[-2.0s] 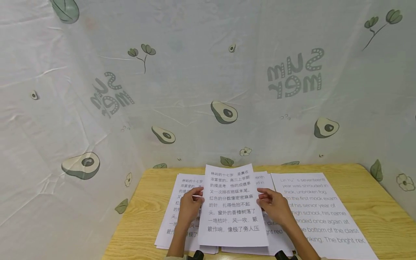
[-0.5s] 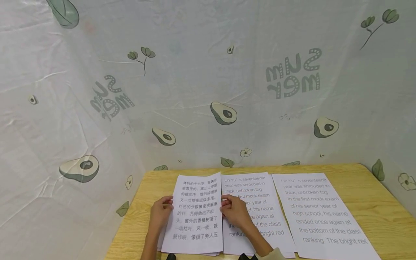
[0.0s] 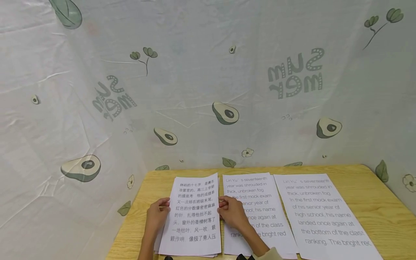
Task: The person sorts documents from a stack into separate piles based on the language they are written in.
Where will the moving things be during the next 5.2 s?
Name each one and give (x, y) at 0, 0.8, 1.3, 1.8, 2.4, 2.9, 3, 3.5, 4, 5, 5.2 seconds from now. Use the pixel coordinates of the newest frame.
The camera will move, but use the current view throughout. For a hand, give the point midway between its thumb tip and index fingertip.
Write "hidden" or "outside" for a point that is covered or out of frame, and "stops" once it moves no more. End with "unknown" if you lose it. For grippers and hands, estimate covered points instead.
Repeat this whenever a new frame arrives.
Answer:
sheet with English text: (254, 212) (254, 212) (254, 212) (254, 212) (254, 212) (254, 212) (254, 212) (257, 209) (257, 209) (260, 209) (265, 209)
left hand: (172, 203) (182, 198) (204, 196) (220, 196) (229, 196) (229, 197) (229, 198) (231, 198) (232, 198) (232, 196) (237, 195)
right hand: (222, 204) (230, 204) (247, 201) (264, 200) (282, 201) (285, 204) (284, 204) (283, 204) (282, 203) (288, 200) (293, 200)

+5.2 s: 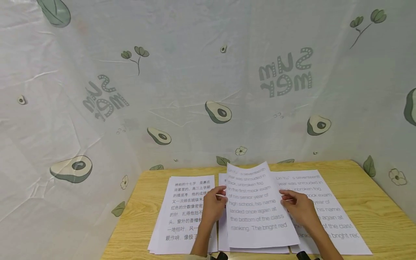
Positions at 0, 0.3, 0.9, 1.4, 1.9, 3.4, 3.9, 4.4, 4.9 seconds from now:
sheet with English text: (257, 205) (267, 206) (286, 208) (300, 206) (310, 208) stops
left hand: (230, 193) (240, 193) (257, 193) (269, 191) (280, 192) (248, 191) (229, 192) (224, 195) (225, 202)
right hand: (285, 196) (296, 197) (315, 199) (331, 198) (342, 199) (295, 196) (279, 198) (276, 200) (275, 201)

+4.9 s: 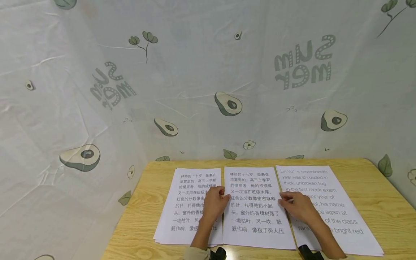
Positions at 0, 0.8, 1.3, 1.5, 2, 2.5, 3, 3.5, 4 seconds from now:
sheet with Chinese text: (255, 205) (255, 204) (255, 203) (255, 203) (246, 202) (231, 203) (218, 202) (208, 204) (201, 204)
left hand: (232, 197) (232, 190) (232, 189) (230, 189) (221, 187) (209, 189) (196, 190) (187, 192) (182, 192)
right hand: (283, 197) (283, 196) (285, 194) (286, 193) (274, 193) (260, 193) (247, 193) (236, 195) (230, 196)

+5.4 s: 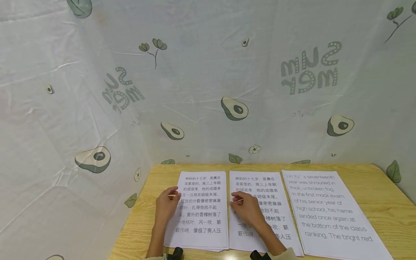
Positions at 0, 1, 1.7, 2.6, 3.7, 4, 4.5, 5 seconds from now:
sheet with Chinese text: (261, 210) (261, 210) (261, 210) (261, 209) (263, 209) (263, 207) (258, 204) (241, 203)
left hand: (183, 191) (228, 193) (236, 195) (238, 200) (239, 195) (238, 194) (232, 193) (218, 192)
right hand: (235, 199) (281, 198) (293, 202) (291, 203) (291, 201) (292, 199) (287, 197) (271, 195)

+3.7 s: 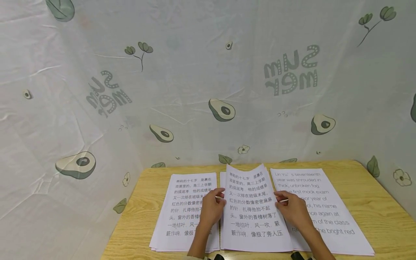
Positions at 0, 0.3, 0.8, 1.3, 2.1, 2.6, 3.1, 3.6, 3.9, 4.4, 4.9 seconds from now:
sheet with Chinese text: (252, 207) (252, 205) (247, 203) (231, 203) (206, 207) (196, 208) (189, 208) stops
left hand: (229, 195) (228, 194) (222, 193) (208, 193) (186, 195) (176, 196) (169, 198) (169, 199) (167, 197) (186, 194) (211, 193)
right hand: (279, 199) (280, 197) (275, 195) (259, 194) (235, 198) (224, 199) (217, 200) (217, 200) (219, 200) (237, 199) (261, 198)

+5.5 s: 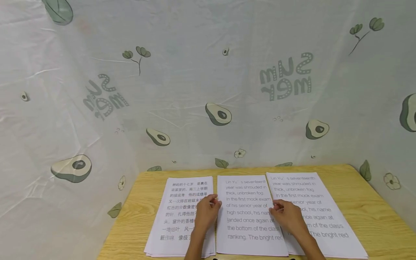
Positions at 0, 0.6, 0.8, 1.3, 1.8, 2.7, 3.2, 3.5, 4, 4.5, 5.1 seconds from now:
sheet with English text: (247, 213) (247, 213) (247, 213) (247, 212) (248, 210) (249, 208) (261, 207) (272, 208) (288, 210) (303, 211) (314, 211)
left hand: (224, 199) (224, 205) (225, 204) (225, 199) (224, 200) (222, 197) (233, 197) (243, 196) (259, 197) (272, 197) (284, 197)
right hand: (275, 206) (274, 208) (274, 207) (274, 205) (275, 204) (278, 200) (289, 198) (301, 198) (319, 201) (333, 202) (345, 203)

